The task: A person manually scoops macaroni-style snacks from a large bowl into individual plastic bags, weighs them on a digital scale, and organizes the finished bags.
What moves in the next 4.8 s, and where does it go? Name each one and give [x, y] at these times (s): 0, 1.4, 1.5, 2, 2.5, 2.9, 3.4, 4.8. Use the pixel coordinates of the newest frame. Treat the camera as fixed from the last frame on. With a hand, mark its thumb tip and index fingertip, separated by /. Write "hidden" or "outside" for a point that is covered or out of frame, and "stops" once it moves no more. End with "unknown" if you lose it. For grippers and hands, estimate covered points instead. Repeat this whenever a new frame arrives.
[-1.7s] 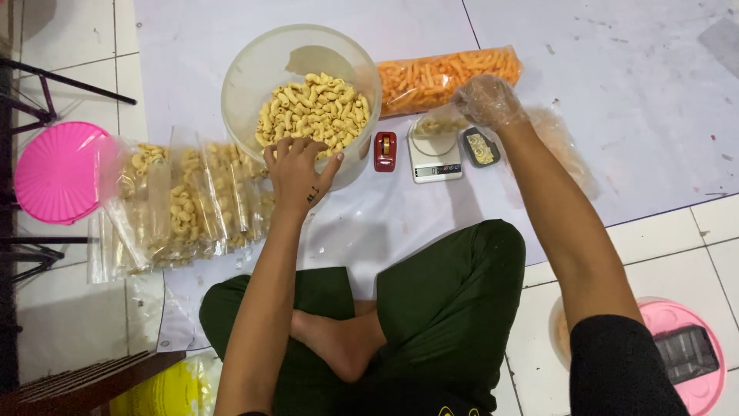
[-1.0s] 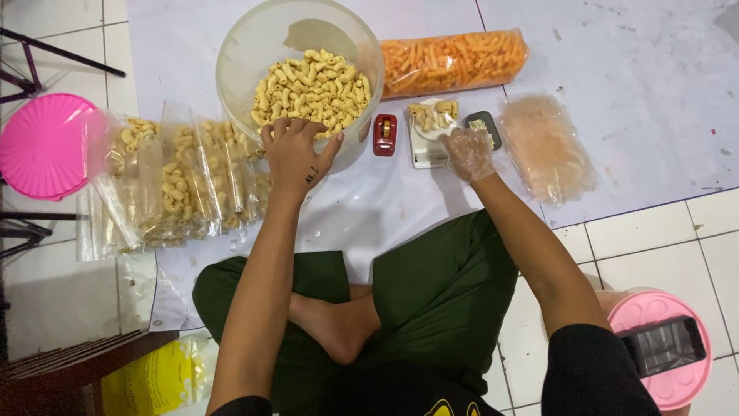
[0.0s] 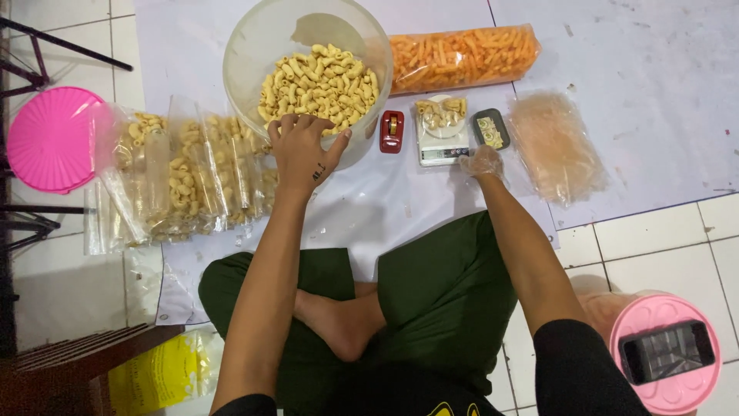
small clear bag of macaroni snacks: [441, 113] [382, 146] [380, 147] [354, 111] [330, 62] [329, 68] [330, 77] [333, 72]
left hand: [349, 130]/[331, 129] [360, 163]/[363, 149] [356, 155]/[362, 140] [342, 137]/[328, 99] [303, 63]/[299, 51] [300, 69]/[291, 59] [317, 92]/[308, 81] [307, 77]/[312, 84]
right hand: [465, 154]/[470, 154] [449, 96]/[450, 112] [413, 115]/[434, 69] [372, 133]/[361, 95] [335, 36]/[331, 52] [339, 80]/[333, 61] [322, 92]/[327, 83] [330, 71]/[338, 85]

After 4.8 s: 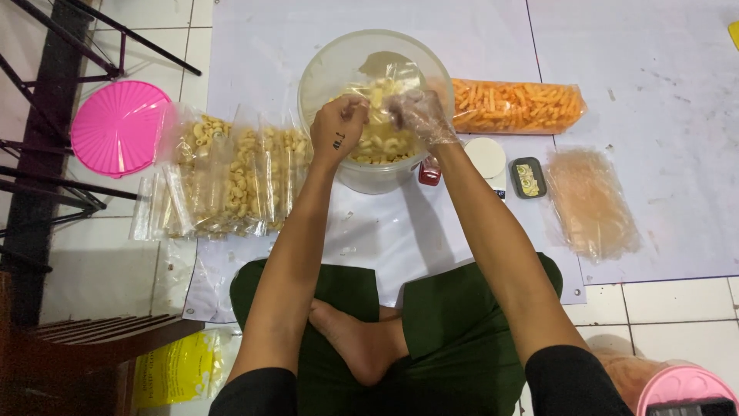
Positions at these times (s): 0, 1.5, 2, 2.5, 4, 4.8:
small clear bag of macaroni snacks: [381, 102] [382, 112] [423, 186] [431, 270] [427, 280] [424, 282]
left hand: [366, 104]/[367, 110] [341, 78]/[355, 81] [412, 161]/[410, 169] [419, 224]/[422, 238] [435, 274]/[433, 231] [408, 268]/[413, 255]
right hand: [386, 101]/[391, 114] [404, 81]/[405, 85] [458, 167]/[446, 164] [447, 250]/[455, 263] [445, 251]/[456, 275] [427, 263]/[435, 268]

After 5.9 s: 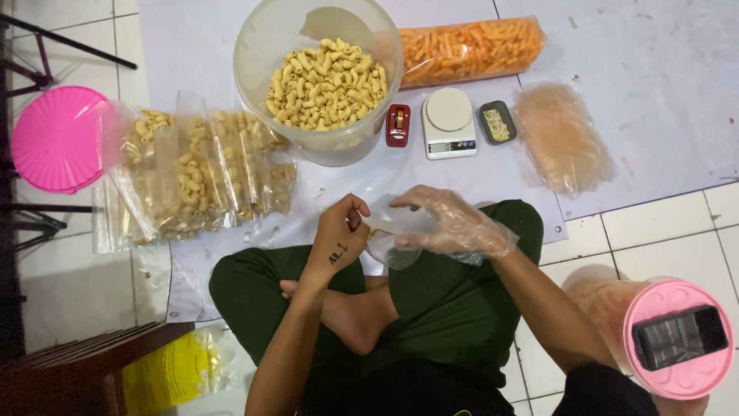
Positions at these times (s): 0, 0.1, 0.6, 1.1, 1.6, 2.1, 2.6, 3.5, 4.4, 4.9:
small clear bag of macaroni snacks: [388, 237] [390, 233] [396, 225] [398, 231] [400, 228] [399, 230] [395, 227] [412, 227] [396, 205] [391, 211]
small round label: hidden hidden hidden hidden hidden [507, 115] [456, 143] hidden [403, 216] hidden
left hand: [361, 226]/[368, 218] [360, 224]/[367, 216] [369, 229]/[383, 218] [365, 222]/[378, 212] [368, 220]/[381, 211] [369, 220]/[381, 209] [370, 212]/[377, 208] [398, 204]/[381, 179] [375, 188]/[384, 174] [373, 186]/[376, 176]
right hand: [394, 240]/[389, 202] [391, 242]/[385, 206] [439, 177]/[430, 171] [488, 140]/[496, 136] [492, 145]/[491, 141] [511, 103]/[516, 115] [467, 137]/[459, 128] [407, 207]/[405, 201] [424, 228]/[429, 200] [416, 205]/[417, 186]

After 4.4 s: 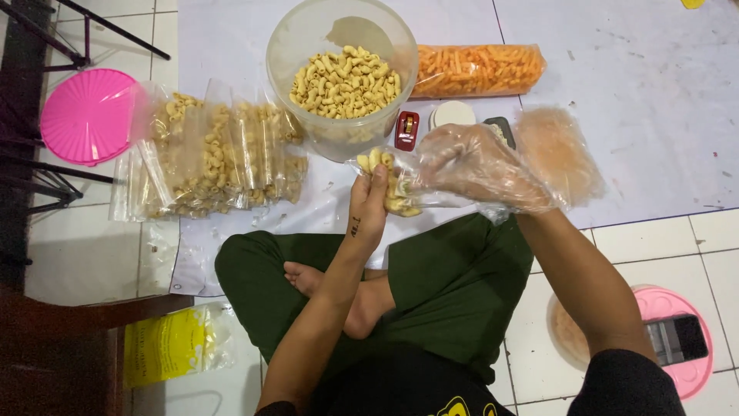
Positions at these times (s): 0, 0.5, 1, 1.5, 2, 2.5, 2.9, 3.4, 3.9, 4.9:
small clear bag of macaroni snacks: [395, 185] [390, 188] [385, 189] [386, 191] [376, 193] [371, 195] [376, 192] [391, 195] [384, 192] [401, 179]
small round label: [401, 185] hidden hidden hidden [358, 193] [348, 197] [355, 194] hidden hidden hidden
left hand: [377, 174]/[386, 164] [376, 168]/[378, 163] [383, 163]/[382, 164] [376, 164]/[379, 167] [335, 170]/[348, 175] [317, 173]/[337, 179] [313, 181]/[343, 178] [369, 182]/[350, 136] [323, 154]/[337, 154] [397, 161]/[392, 157]
right hand: [419, 196]/[425, 172] [414, 176]/[415, 157] [384, 199]/[408, 181] [392, 184]/[410, 177] [464, 123]/[456, 103] [434, 179]/[438, 168] [415, 174]/[410, 146] [418, 168]/[402, 172] [400, 186]/[401, 180] [400, 199]/[401, 166]

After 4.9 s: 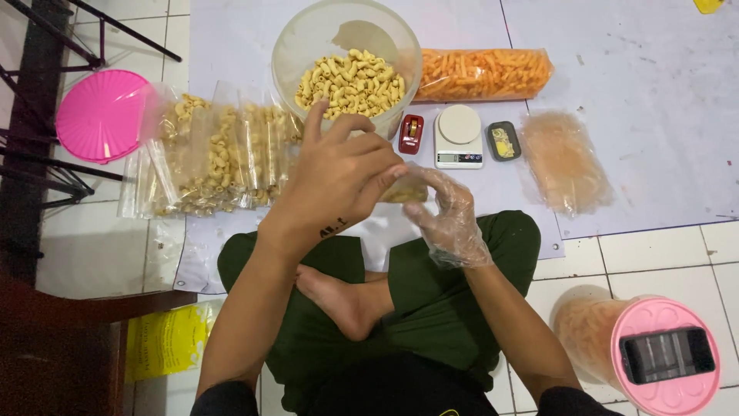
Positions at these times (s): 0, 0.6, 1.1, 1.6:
left hand: [402, 170]/[397, 166] [370, 177]/[378, 173] [353, 171]/[378, 183] [383, 179]/[393, 174]
right hand: [405, 207]/[406, 173] [441, 170]/[430, 173] [457, 157]/[443, 151] [470, 135]/[451, 144]

